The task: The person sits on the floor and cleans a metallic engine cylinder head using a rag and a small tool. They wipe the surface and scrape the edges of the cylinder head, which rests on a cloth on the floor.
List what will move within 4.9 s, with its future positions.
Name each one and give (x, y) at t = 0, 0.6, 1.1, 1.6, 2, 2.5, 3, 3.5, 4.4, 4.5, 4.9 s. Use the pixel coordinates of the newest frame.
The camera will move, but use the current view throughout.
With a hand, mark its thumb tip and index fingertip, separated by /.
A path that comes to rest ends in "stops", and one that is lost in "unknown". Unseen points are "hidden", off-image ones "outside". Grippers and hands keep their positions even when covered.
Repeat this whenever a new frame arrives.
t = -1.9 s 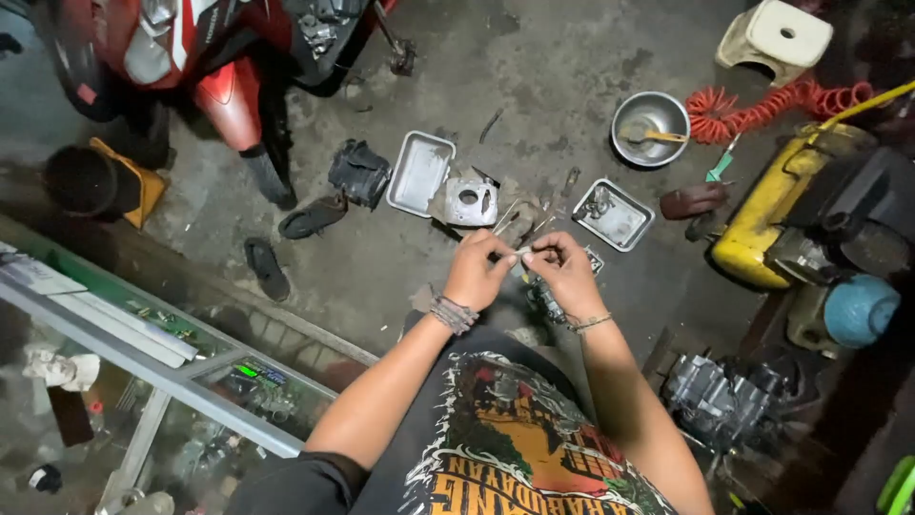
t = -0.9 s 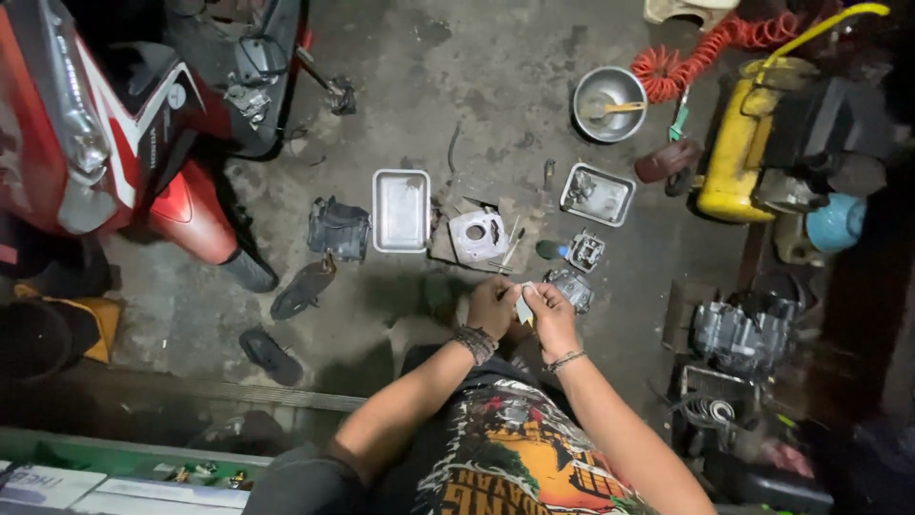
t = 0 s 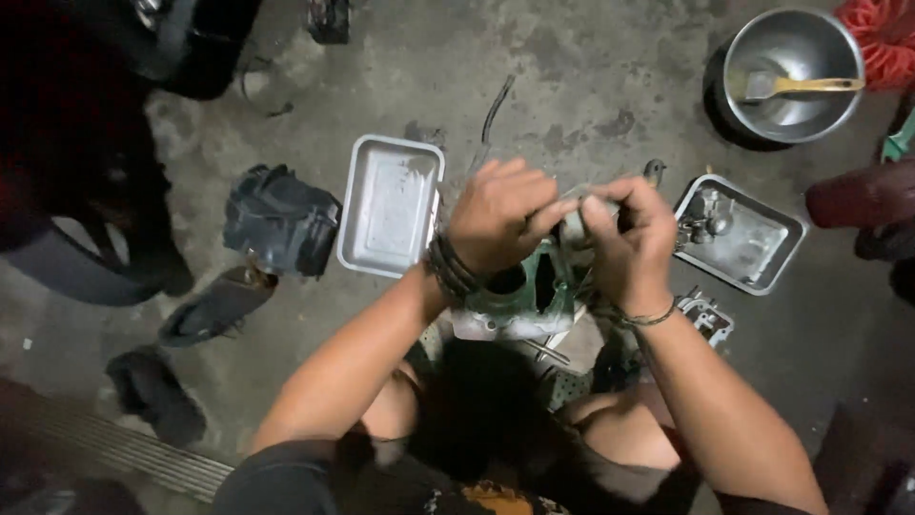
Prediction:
silver engine cylinder block: (515, 293) (515, 293) (536, 266) (544, 241) stops
small piece of sandpaper: (579, 215) (608, 260) (615, 264) (576, 258) (570, 248) hidden hidden hidden hidden hidden hidden
thin metal cylinder gasket: (518, 279) (518, 279) (518, 279) (545, 250) stops
left hand: (577, 199)/(540, 204) (482, 275)/(488, 249) (515, 301)/(522, 228) (545, 276)/(517, 211) (542, 277)/(518, 207) (543, 271)/(516, 201) stops
right hand: (599, 190)/(604, 194) (612, 263)/(617, 259) (617, 268)/(613, 262) (579, 271)/(570, 260) (568, 259)/(563, 248) (581, 246)/(579, 237) (564, 258)/(558, 249) (573, 253)/(567, 242) (569, 250)/(567, 240) (555, 259)/(553, 252) (560, 257)/(557, 246)

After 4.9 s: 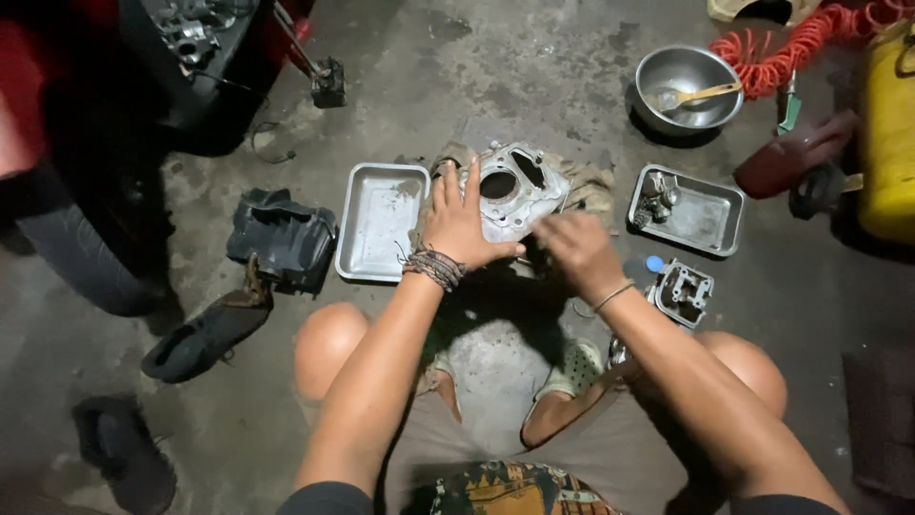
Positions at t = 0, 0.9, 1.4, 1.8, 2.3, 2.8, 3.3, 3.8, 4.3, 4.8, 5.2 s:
right hand: (540, 240)/(534, 223) (537, 240)/(532, 224) (530, 245)/(526, 231) (554, 225)/(546, 209) (525, 253)/(519, 241) (541, 240)/(535, 224) (552, 250)/(536, 233) (547, 237)/(536, 222) (548, 238)/(535, 229) (545, 234)/(537, 224) (532, 255)/(522, 245)

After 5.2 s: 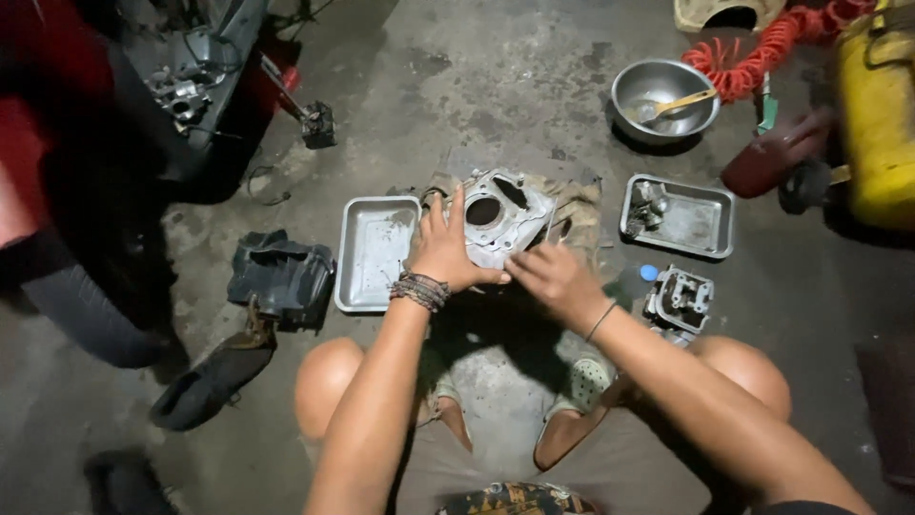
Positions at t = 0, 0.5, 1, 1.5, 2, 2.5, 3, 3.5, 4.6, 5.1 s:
thin metal cylinder gasket: (497, 209) (493, 209) (502, 208) (493, 212) (495, 208) (492, 210) (496, 208) (497, 205) (527, 184) (527, 184)
left hand: (506, 280)/(456, 186) (511, 279)/(458, 186) (508, 278)/(460, 187) (509, 282)/(453, 188) (508, 280)/(453, 187) (495, 252)/(441, 171) (497, 251)/(451, 168) (473, 236)/(449, 146) (448, 232)/(453, 161) (476, 242)/(464, 169)
right hand: (519, 273)/(509, 264) (547, 246)/(536, 225) (520, 270)/(510, 258) (530, 253)/(521, 240) (531, 251)/(519, 239) (540, 252)/(529, 237) (536, 252)/(524, 237) (542, 258)/(525, 240) (566, 236)/(553, 219) (570, 223)/(557, 211)

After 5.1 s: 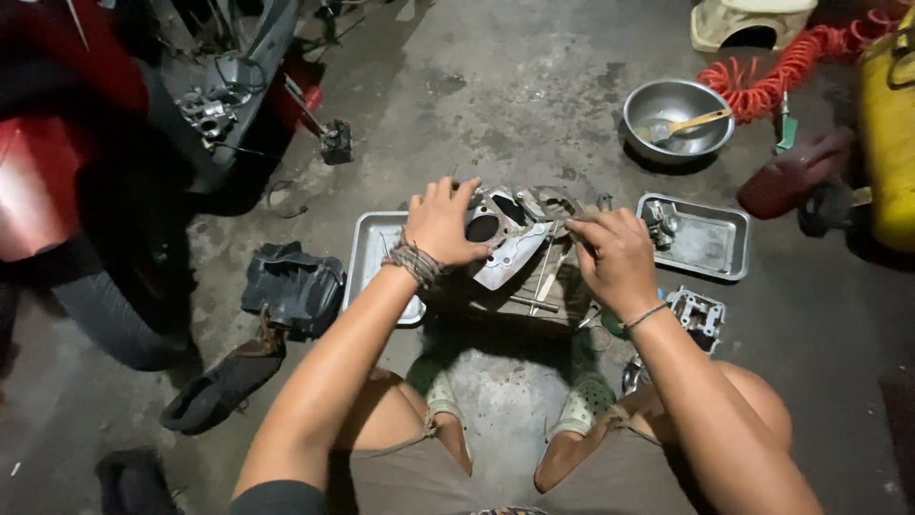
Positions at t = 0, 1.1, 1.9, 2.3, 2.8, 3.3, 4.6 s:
small piece of sandpaper: (575, 220) (547, 240) hidden hidden hidden hidden hidden
left hand: (485, 254)/(476, 182) (481, 217)/(482, 190) (502, 282)/(450, 193) (501, 279)/(451, 196) (501, 283)/(454, 200) stops
right hand: (580, 238)/(567, 225) (554, 259)/(542, 245) (547, 260)/(534, 249) (522, 285)/(508, 274) (553, 258)/(539, 244) (539, 280)/(532, 267) (549, 259)/(540, 240)

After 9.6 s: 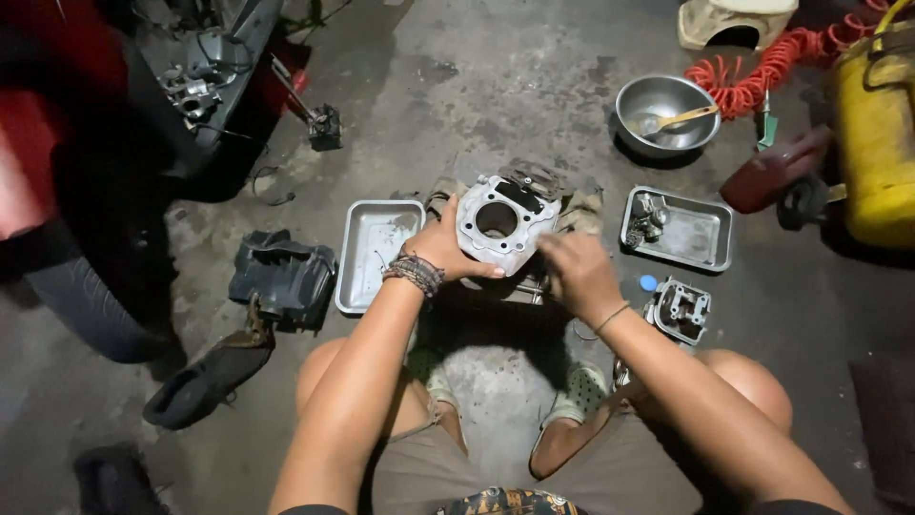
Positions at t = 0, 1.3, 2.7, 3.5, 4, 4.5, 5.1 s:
left hand: (503, 270)/(454, 195) (503, 272)/(453, 198) (506, 273)/(454, 196) (505, 272)/(453, 197) (505, 273)/(453, 196) (504, 273)/(453, 194) (495, 278)/(474, 183)
right hand: (554, 259)/(538, 240) (563, 249)/(552, 228) (557, 266)/(537, 237) (548, 267)/(533, 245) (559, 259)/(544, 232) (555, 261)/(537, 239) (547, 260)/(534, 236)

